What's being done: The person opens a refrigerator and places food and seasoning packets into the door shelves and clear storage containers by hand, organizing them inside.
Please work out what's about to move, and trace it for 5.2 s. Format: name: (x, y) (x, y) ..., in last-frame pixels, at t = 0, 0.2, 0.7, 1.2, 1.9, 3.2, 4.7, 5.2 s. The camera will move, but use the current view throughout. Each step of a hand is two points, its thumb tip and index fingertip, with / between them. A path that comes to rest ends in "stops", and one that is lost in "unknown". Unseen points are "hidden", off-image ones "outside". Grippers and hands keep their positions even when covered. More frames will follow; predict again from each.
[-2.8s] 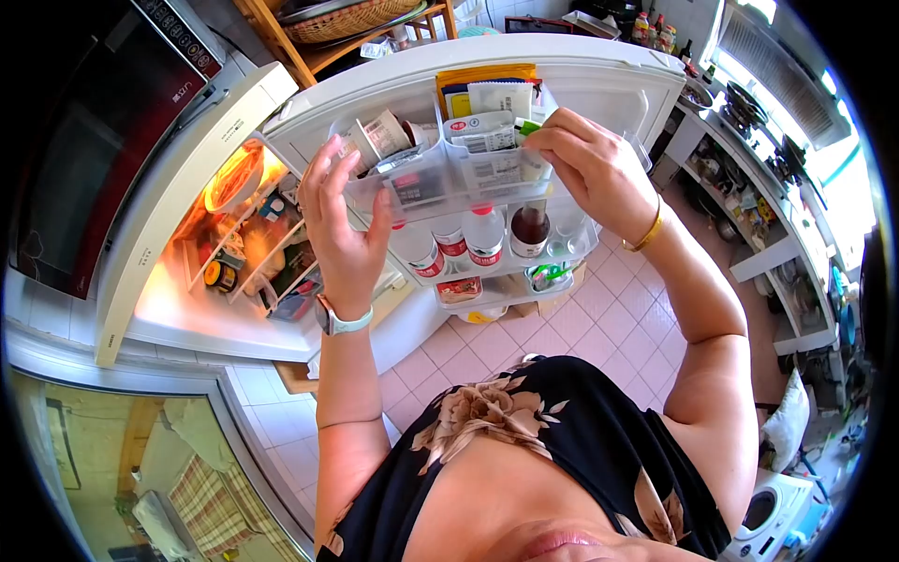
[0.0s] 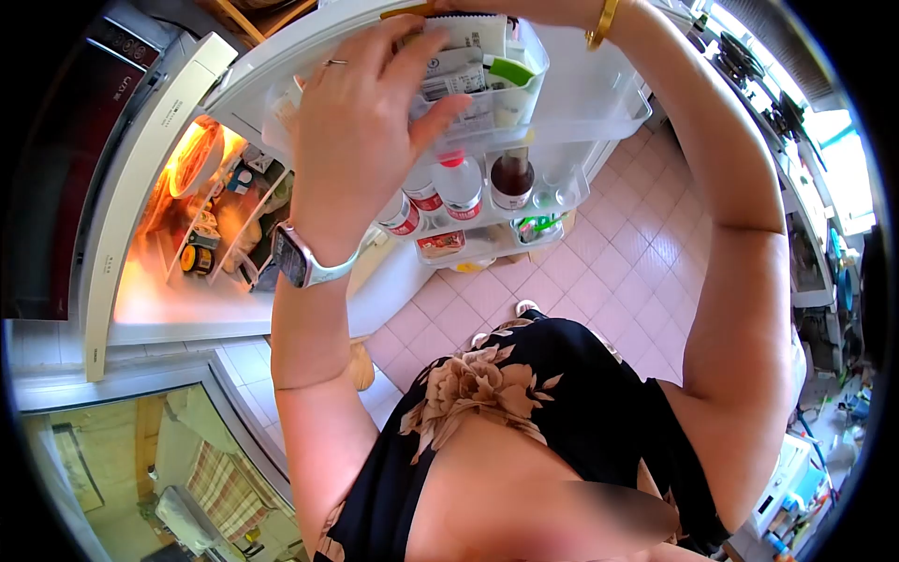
clear plastic storage container: (492, 98) (492, 98) (466, 92) (569, 106) (469, 316) (483, 329) (491, 322) (467, 321)
bunch of orange and red seasoning packets: (414, 13) (421, 16) (448, 12) (548, 12) (450, 288) (455, 322) (478, 271) (512, 248)
dark brown seasoning packet: (415, 24) (415, 24) (415, 24) (545, 32) hidden (478, 339) (490, 323) (458, 311)
small yellow and white sachet: (466, 35) (466, 35) (466, 35) (552, 59) hidden hidden hidden hidden
left hand: (449, 89)/(442, 46) (455, 96)/(449, 59) (388, 178)/(364, 147) (473, 296)/(376, 190) (474, 349)/(433, 286) (477, 354)/(454, 298) (483, 346)/(462, 289) (468, 352)/(437, 304)
right hand: (437, 0)/outside (456, 1)/outside (520, 101)/(520, 63) (613, 161)/(647, 143) (488, 280)/(470, 266) (499, 311)/(491, 310) (517, 260)/(511, 248) (544, 245)/(542, 238)

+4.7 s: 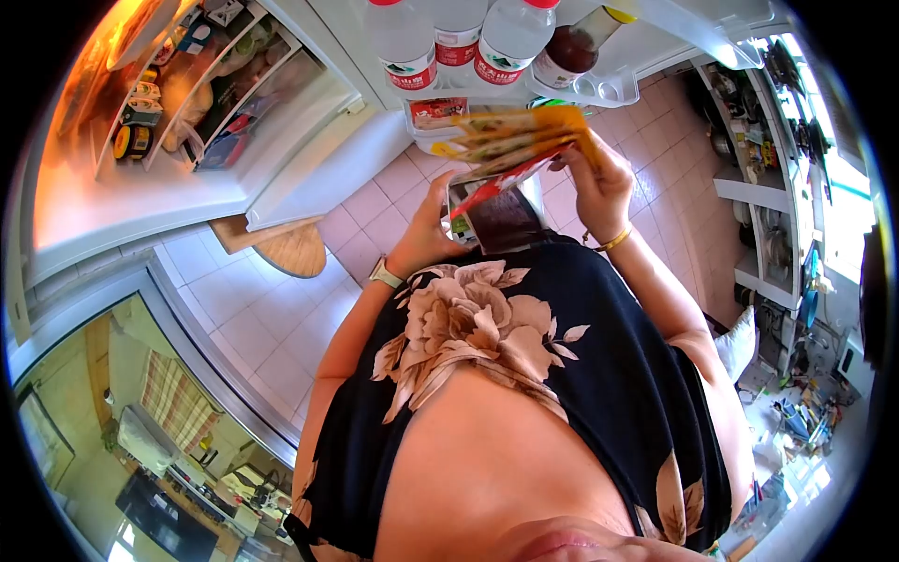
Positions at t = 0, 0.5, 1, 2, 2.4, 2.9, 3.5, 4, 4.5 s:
clear plastic storage container: (494, 218) (461, 211) (445, 217) (465, 203) (472, 205) (468, 200) (465, 199) (467, 209) (471, 216)
bunch of orange and red seasoning packets: (517, 152) (539, 137) (500, 108) stops
dark brown seasoning packet: (501, 219) (458, 197) (445, 203) (464, 181) (465, 180) (457, 171) (462, 180) (471, 203) (471, 197)
left hand: (481, 245)/(466, 171) (457, 249)/(428, 186) (444, 257)/(413, 197) (469, 236)/(432, 179) (474, 243)/(442, 180) (474, 238)/(436, 176) (472, 242)/(438, 176) (471, 239)/(445, 171) (477, 249)/(453, 180)
right hand: (561, 151)/(557, 135) (574, 144)/(572, 135) (524, 114)/(515, 96) (488, 188)/(475, 157) (480, 181)/(478, 172) (485, 177)/(479, 171) (503, 192)/(489, 176) (488, 222)/(457, 191) (484, 218)/(461, 197)

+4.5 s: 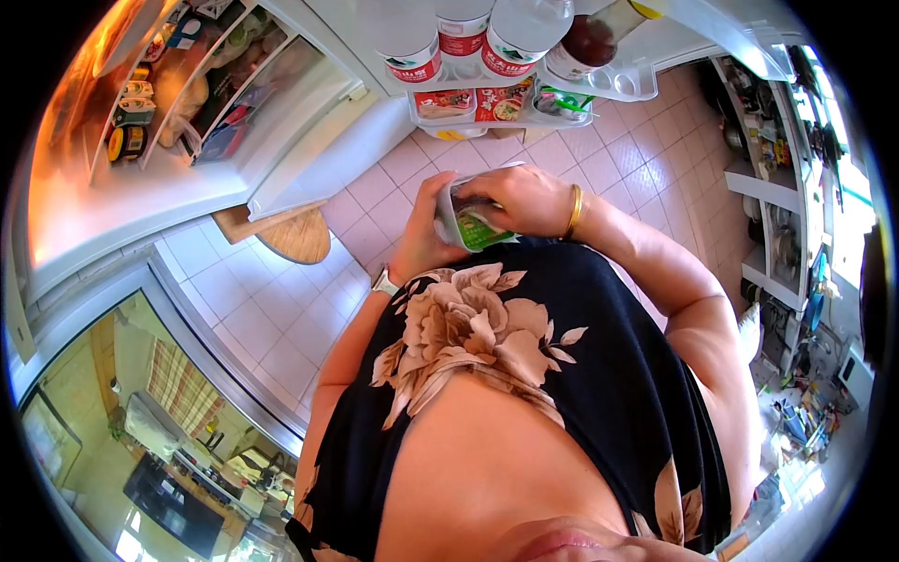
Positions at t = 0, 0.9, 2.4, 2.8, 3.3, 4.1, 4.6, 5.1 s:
clear plastic storage container: (475, 214) (482, 195) (460, 196) (474, 198) (466, 193) (453, 187) (469, 190) (471, 200)
dark brown seasoning packet: (473, 201) (472, 152) (493, 105) (508, 93) stops
small yellow and white sachet: hidden (476, 168) (451, 169) (465, 173) (517, 107) (510, 108) stops
left hand: (480, 248)/(457, 176) (482, 235)/(452, 166) (464, 237)/(430, 178) (476, 232)/(445, 171) (469, 229)/(437, 170) (457, 227)/(418, 168) (479, 234)/(447, 168) (476, 242)/(442, 177)
right hand: (488, 218)/(465, 195) (501, 147)/(496, 140) (509, 96)/(509, 88) (486, 166)/(482, 150) (553, 123)/(555, 116) (522, 136)/(519, 124) (490, 202)/(488, 188) (494, 222)/(486, 199)

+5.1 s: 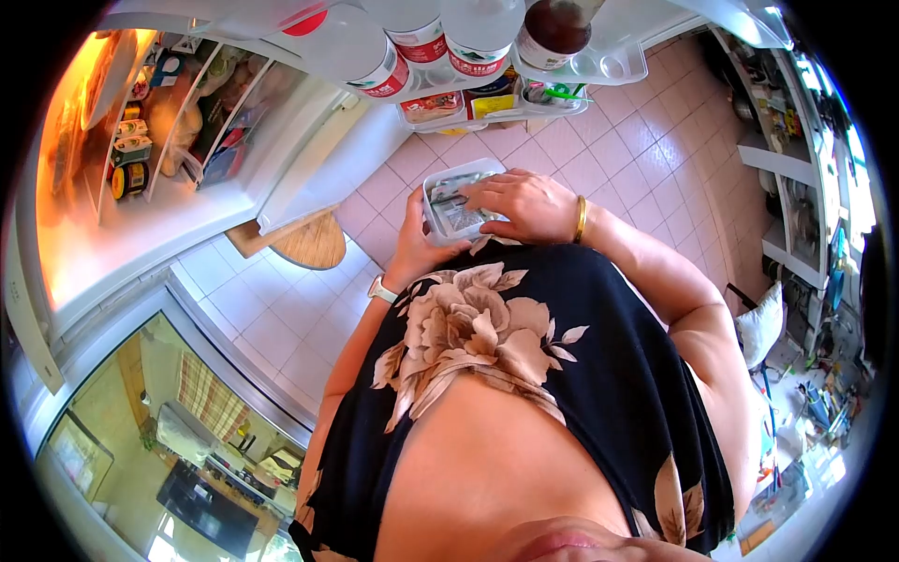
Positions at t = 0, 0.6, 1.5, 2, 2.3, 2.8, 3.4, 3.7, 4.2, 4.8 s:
clear plastic storage container: (464, 204) (476, 202) (458, 168) (464, 174) (453, 173) (468, 192) (471, 196) (465, 190) (472, 190) (466, 195)
green-edged clear food pouch: (555, 94) (555, 94) (559, 97) (490, 158) (463, 175) (470, 184) (475, 195) (466, 192) (475, 198) (467, 199)
left hand: (471, 247)/(433, 183) (482, 240)/(441, 179) (473, 208)/(421, 157) (480, 212)/(432, 156) (474, 214)/(420, 158) (483, 231)/(444, 169) (473, 237)/(444, 166) (469, 238)/(435, 164) (478, 230)/(447, 163) (481, 234)/(444, 165)
right hand: (483, 228)/(473, 206) (504, 194)/(500, 179) (585, 109)/(583, 101) (528, 172)/(527, 160) (510, 185)/(505, 172) (485, 177)/(477, 165) (498, 216)/(468, 184) (492, 196)/(464, 171) (478, 198)/(465, 176) (475, 205)/(453, 175)

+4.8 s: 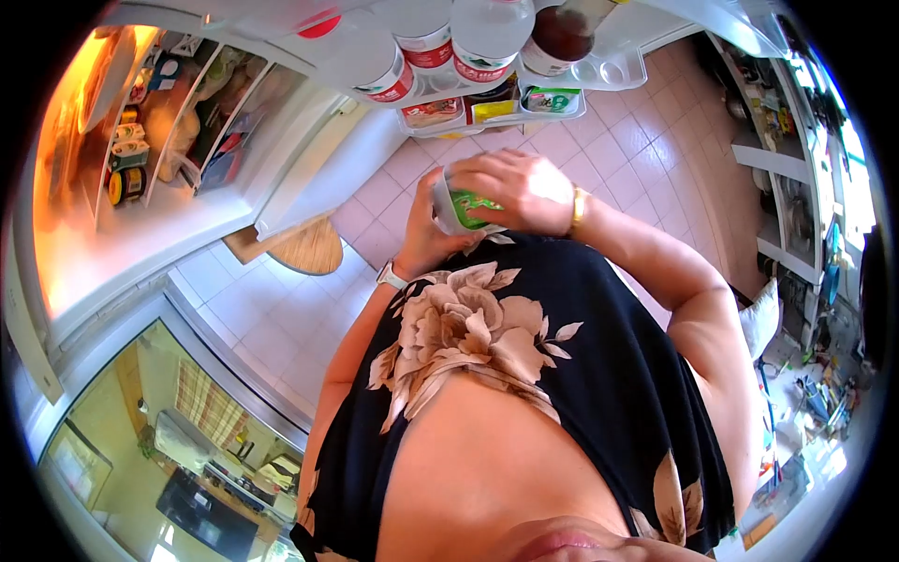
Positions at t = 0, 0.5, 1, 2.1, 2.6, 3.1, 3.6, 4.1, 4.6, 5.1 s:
clear plastic storage container: (468, 200) (478, 190) (475, 189) (466, 188) (469, 192) (472, 193) (471, 187) (468, 185) (474, 197) (500, 171)
green-edged clear food pouch: (472, 204) (472, 174) (472, 176) (458, 172) (471, 172) (462, 175) (475, 168) (468, 169) (470, 178) (510, 154)
green-edged clear food pouch: (549, 100) (549, 100) (549, 100) (478, 197) (472, 211) (472, 209) (474, 207) (467, 202) (486, 212) (515, 207)
left hand: (482, 238)/(445, 169) (482, 235)/(446, 169) (483, 234)/(446, 168) (481, 233)/(435, 170) (484, 237)/(442, 174) (487, 238)/(444, 173) (483, 228)/(435, 168) (481, 226)/(435, 170) (488, 236)/(443, 171) (505, 247)/(452, 135)
right hand: (478, 209)/(457, 180) (500, 166)/(497, 146) (497, 180)/(501, 156) (503, 189)/(495, 175) (494, 211)/(483, 198) (498, 214)/(482, 205) (487, 212)/(478, 209) (486, 234)/(473, 215) (503, 200)/(493, 193) (547, 234)/(559, 110)

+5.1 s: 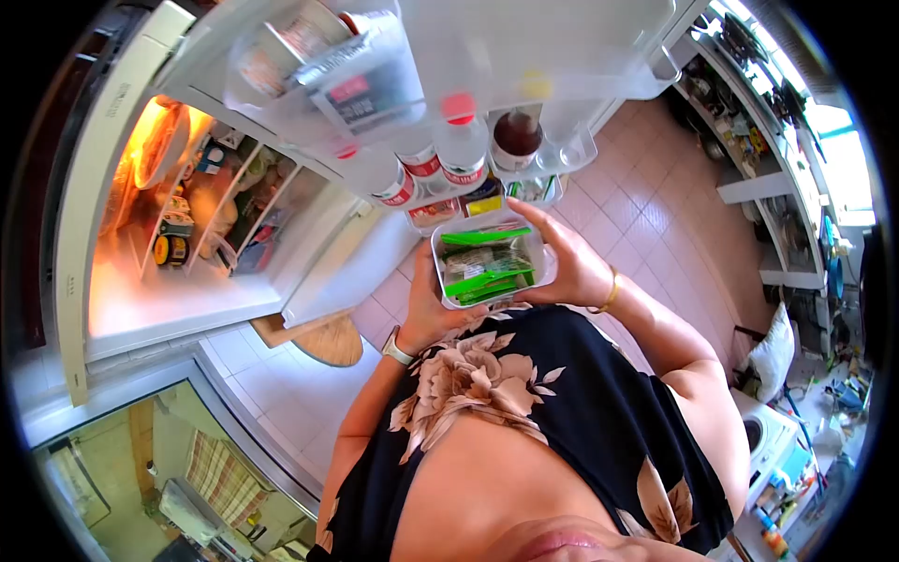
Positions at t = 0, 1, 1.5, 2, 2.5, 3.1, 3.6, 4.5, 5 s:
clear plastic storage container: (489, 259) (490, 24) (476, 31) (497, 36) (482, 31) (482, 59) (482, 59) hidden hidden
green-edged clear food pouch: (485, 240) outside outside outside outside hidden hidden hidden hidden
green-edged clear food pouch: (489, 278) (492, 37) (483, 18) (508, 12) (516, 16) (483, 9) hidden hidden hidden
left hand: (488, 312)/(444, 232) (321, 99)/(245, 55) (311, 108)/(237, 61) (470, 40)/outside (494, 45)/(486, 26) (503, 32)/(472, 2) unknown
right hand: (521, 298)/(513, 201) (540, 65)/outside (509, 62)/outside (529, 80)/outside (555, 50)/(550, 21) (536, 37)/(543, 34) unknown

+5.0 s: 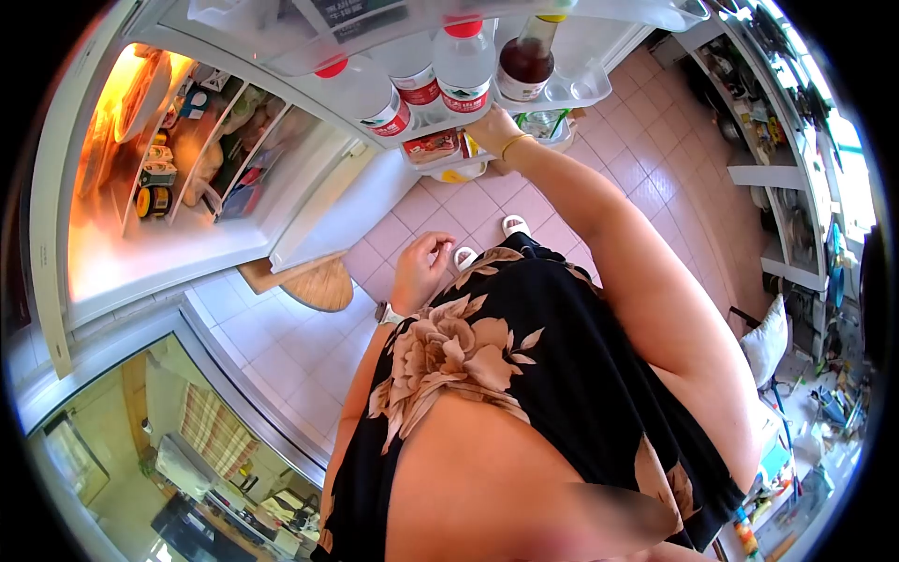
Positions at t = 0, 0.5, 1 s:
bunch of orange and red seasoning packets: (473, 143) (481, 148) (502, 200)
dark brown seasoning packet: (476, 132) (486, 132) (504, 207)
small yellow and white sachet: hidden (476, 154) (504, 225)
left hand: (449, 244)/(452, 241) (485, 205)/(454, 168) (509, 240)/(501, 214)
right hand: (475, 129)/(470, 122) (505, 158)/(503, 150) (515, 196)/(505, 182)

